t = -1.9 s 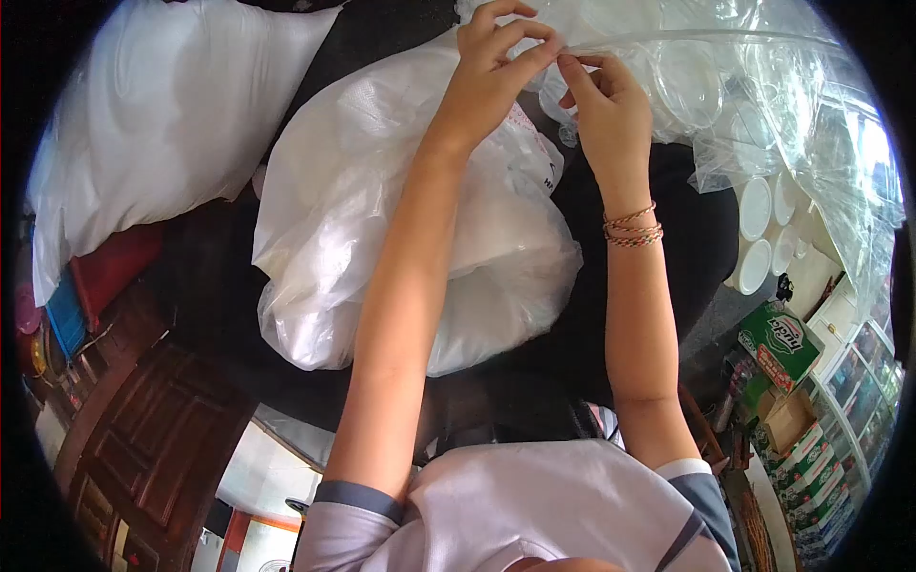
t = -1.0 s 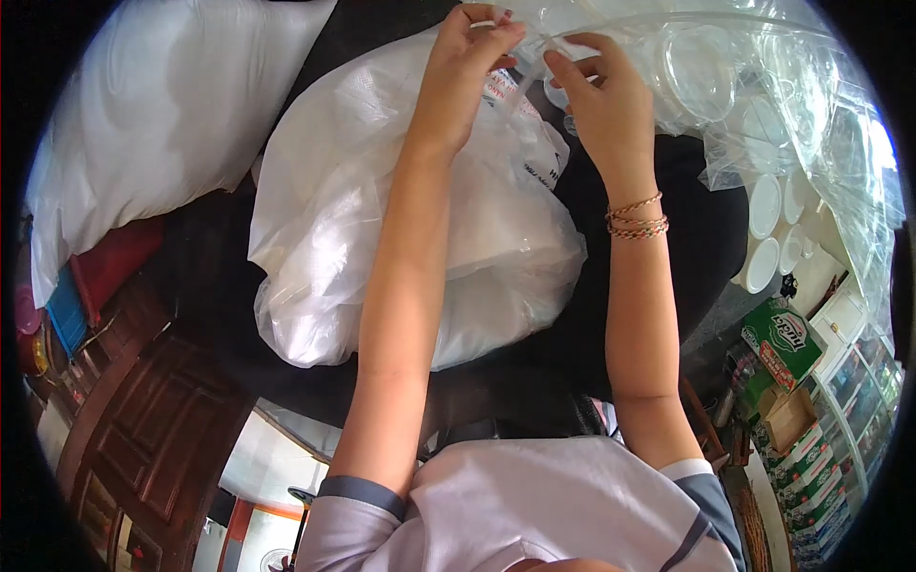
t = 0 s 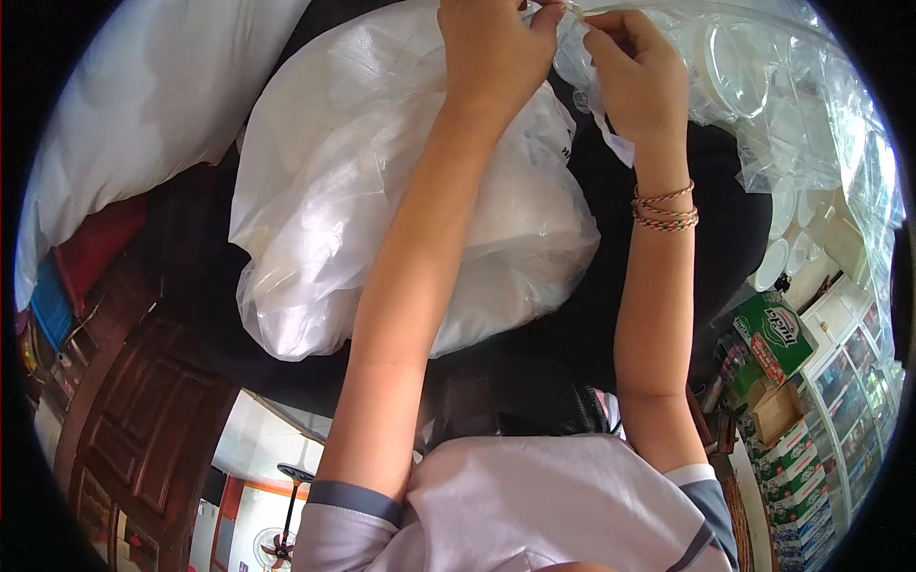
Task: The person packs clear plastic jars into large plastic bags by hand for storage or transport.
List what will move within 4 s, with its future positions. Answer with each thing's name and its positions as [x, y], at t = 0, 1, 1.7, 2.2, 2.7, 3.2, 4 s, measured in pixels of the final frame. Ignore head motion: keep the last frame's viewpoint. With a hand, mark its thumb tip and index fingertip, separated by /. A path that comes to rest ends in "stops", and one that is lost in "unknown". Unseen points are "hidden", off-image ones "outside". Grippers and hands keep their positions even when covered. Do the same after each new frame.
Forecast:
left hand: [551, 8]/outside [562, 12]/[565, 13] [576, 14]/[557, 2] [556, 12]/[558, 12] [566, 16]/[554, 13] [579, 4]/outside [556, 11]/[554, 11]
right hand: [599, 36]/[600, 33] [581, 21]/[586, 33] [603, 17]/[602, 23] [585, 30]/[589, 22] [589, 33]/[588, 24] [597, 31]/[597, 31] [580, 33]/[590, 20]

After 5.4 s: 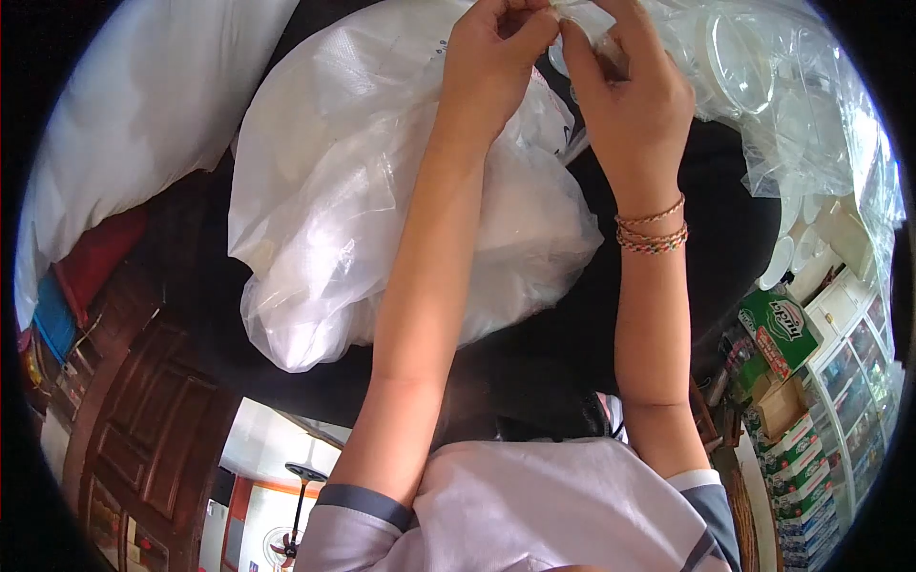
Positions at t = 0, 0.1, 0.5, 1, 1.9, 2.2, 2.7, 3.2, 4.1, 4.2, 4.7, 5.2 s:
large clear plastic bag of jars: [733, 60] [730, 58] [724, 50] [715, 46] [710, 37] [710, 37] [715, 37] [733, 51] [737, 54] stops
right hand: [575, 32]/[587, 17] [575, 24]/[586, 9] [570, 28]/[583, 19] [562, 9]/[575, 4] [561, 16]/[582, 9] [561, 8]/[583, 9] [569, 10]/[573, 16] [567, 11]/[578, 21] [571, 17]/[571, 23] [572, 13]/[568, 19] [571, 15]/[577, 16] [579, 18]/[578, 16]

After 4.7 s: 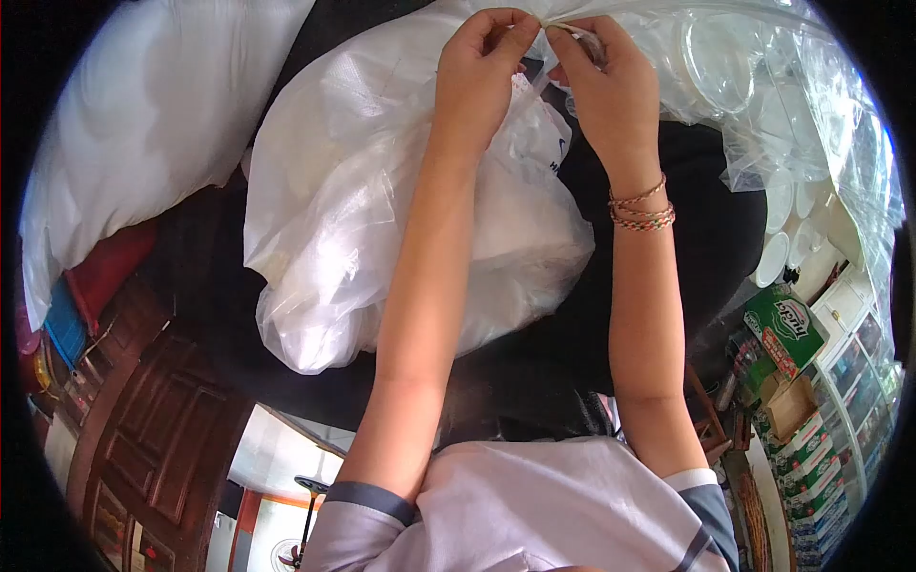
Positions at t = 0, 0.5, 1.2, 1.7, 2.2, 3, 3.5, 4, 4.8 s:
left hand: [532, 21]/[533, 24] [535, 25]/[536, 28] [542, 30]/[539, 29] [537, 43]/[533, 34] [543, 34]/[537, 29] [547, 35]/[541, 37] [553, 38]/[543, 34] [551, 31]/[532, 37] [559, 29]/[552, 34]
right hand: [551, 35]/[558, 35] [558, 37]/[559, 34] [558, 36]/[564, 38] [544, 42]/[551, 33] [550, 38]/[556, 28] [565, 43]/[569, 38] stops

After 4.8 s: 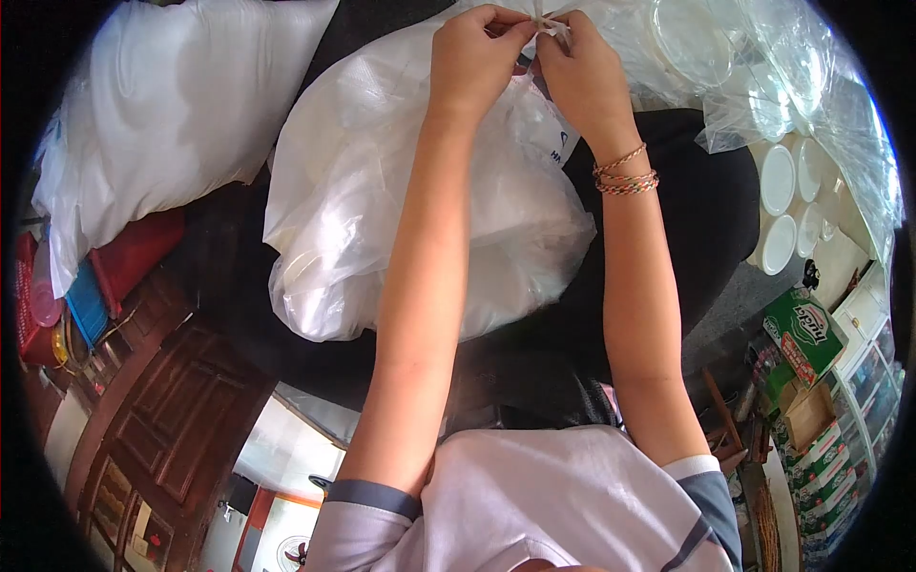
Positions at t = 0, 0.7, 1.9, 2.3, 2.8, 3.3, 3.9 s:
large clear plastic bag of jars: [687, 41] [698, 53] [694, 56] stops

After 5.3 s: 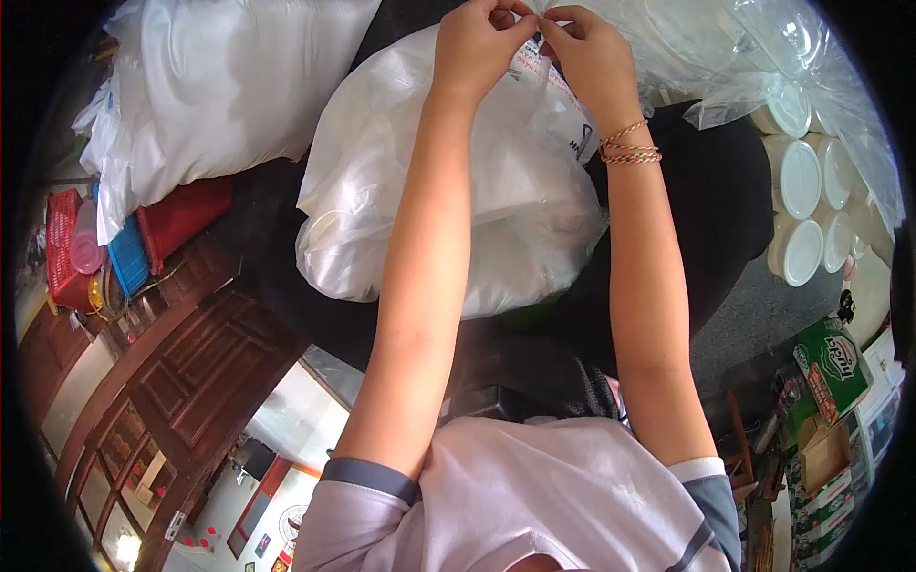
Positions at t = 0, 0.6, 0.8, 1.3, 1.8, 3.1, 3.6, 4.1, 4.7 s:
large clear plastic bag of jars: [693, 39] [691, 25] [691, 22] [682, 15] [693, 26] [690, 27] [695, 34] [692, 38] [678, 32]
left hand: [534, 18]/[520, 16] [529, 22]/[524, 25] [537, 25]/[533, 21] [529, 31]/[517, 25] [539, 28]/[521, 23] [519, 14]/[529, 23] [507, 15]/[524, 22] [484, 3]/[507, 15] outside/[488, 7]

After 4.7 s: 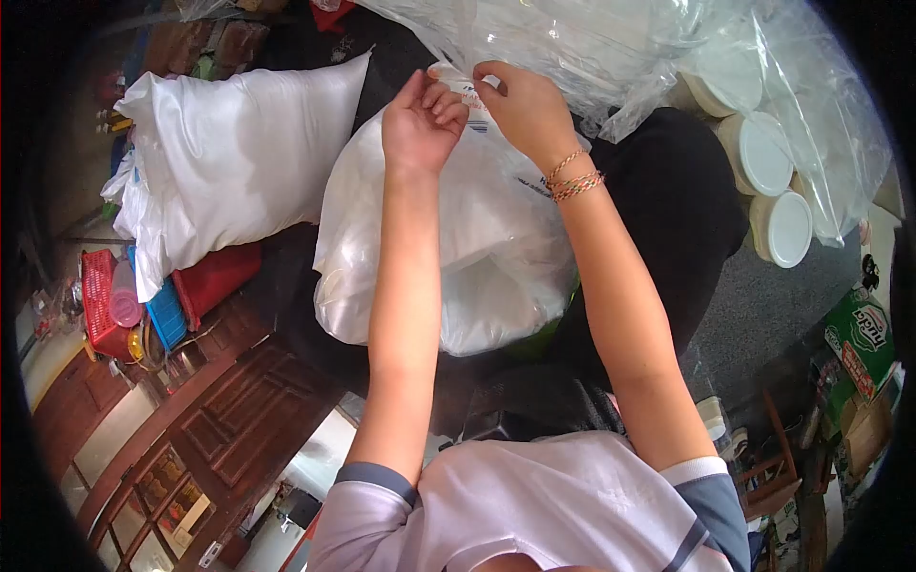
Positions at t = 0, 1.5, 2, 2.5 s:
left hand: [410, 69]/[430, 77] [475, 85]/[476, 78] [486, 87]/[479, 90] [473, 97]/[481, 95]
right hand: [478, 84]/[479, 74] [497, 88]/[492, 82] stops

